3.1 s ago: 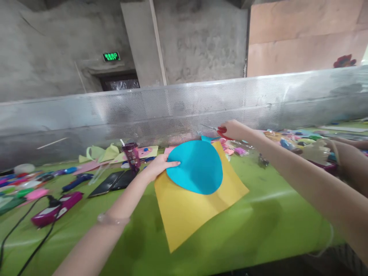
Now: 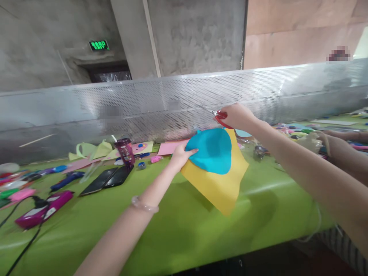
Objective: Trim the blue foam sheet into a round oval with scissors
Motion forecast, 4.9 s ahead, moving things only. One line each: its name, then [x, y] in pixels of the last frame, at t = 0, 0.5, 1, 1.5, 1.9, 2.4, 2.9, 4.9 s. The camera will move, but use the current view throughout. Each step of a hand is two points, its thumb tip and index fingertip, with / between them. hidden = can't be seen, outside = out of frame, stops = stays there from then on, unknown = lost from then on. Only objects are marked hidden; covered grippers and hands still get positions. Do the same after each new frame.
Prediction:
blue foam oval: [210, 150] [228, 153] [243, 170] [172, 166] [223, 171] [185, 155] [175, 155] [160, 168]
yellow foam sheet: [219, 182] [235, 191] [248, 217] [185, 205] [233, 218] [186, 186] [178, 183] [160, 194]
red-handled scissors: [217, 115] [214, 110] [212, 113] [217, 106] [209, 96] [209, 103] [204, 119] [226, 155]
left hand: [200, 149]/[199, 143] [211, 150]/[211, 144] [220, 158]/[221, 151] [162, 169]/[159, 164] [204, 165]/[204, 161] [173, 153]/[174, 148] [165, 156]/[166, 151] [148, 166]/[151, 163]
right hand: [218, 117]/[223, 121] [213, 112]/[220, 116] [211, 115]/[217, 118] [214, 109]/[220, 112] [207, 99]/[211, 103] [206, 105]/[211, 109] [203, 121]/[209, 125] [233, 156]/[227, 157]

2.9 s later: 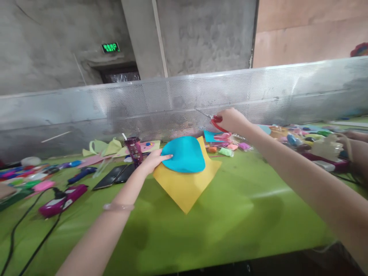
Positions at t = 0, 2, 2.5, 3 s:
blue foam oval: [184, 155] [168, 167] [165, 161] [155, 149]
yellow foam sheet: [187, 182] [168, 192] [166, 187] [158, 165]
red-handled scissors: [213, 119] [235, 156] [238, 156] [241, 155]
left hand: [175, 155]/[175, 150] [157, 164]/[160, 161] [153, 161]/[155, 158] [145, 155]/[146, 153]
right hand: [213, 121]/[219, 125] [243, 157]/[236, 158] unknown

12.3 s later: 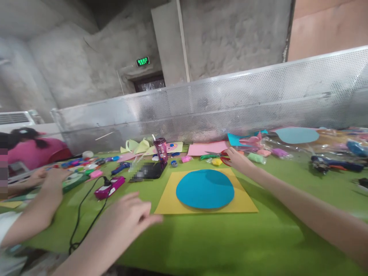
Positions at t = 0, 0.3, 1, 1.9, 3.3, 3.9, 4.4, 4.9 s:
blue foam oval: [205, 189] [205, 189] [206, 168] [211, 173] [206, 152] stops
red-handled scissors: [224, 156] [227, 156] [228, 154] [227, 154] [235, 149] stops
left hand: [157, 223]/[146, 232] [196, 168]/[193, 159] [198, 155]/[198, 155] [202, 158]/[201, 156] [192, 148]/[190, 146] stops
right hand: [224, 158]/[222, 155] [225, 158]/[226, 154] [227, 155]/[228, 156] [227, 157]/[225, 151] [232, 153]/[233, 155] stops

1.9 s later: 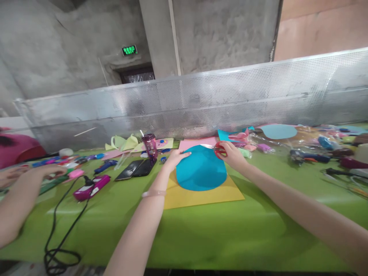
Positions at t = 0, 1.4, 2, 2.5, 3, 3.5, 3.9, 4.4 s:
blue foam oval: [201, 168] [196, 147] stops
red-handled scissors: [216, 149] [224, 145] stops
left hand: [192, 153]/[192, 152] [182, 143]/[180, 141] stops
right hand: [217, 152]/[215, 146] [221, 148]/[222, 150] [221, 148]/[222, 150] stops

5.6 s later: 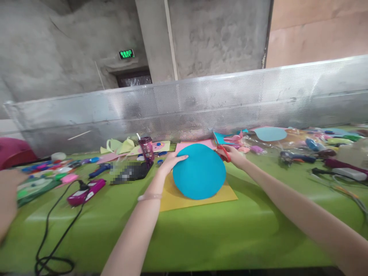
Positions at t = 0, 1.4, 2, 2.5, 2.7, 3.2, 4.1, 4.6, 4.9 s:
blue foam oval: [199, 172] [193, 154] [193, 152] stops
left hand: [188, 156]/[188, 153] [180, 147]/[180, 147] stops

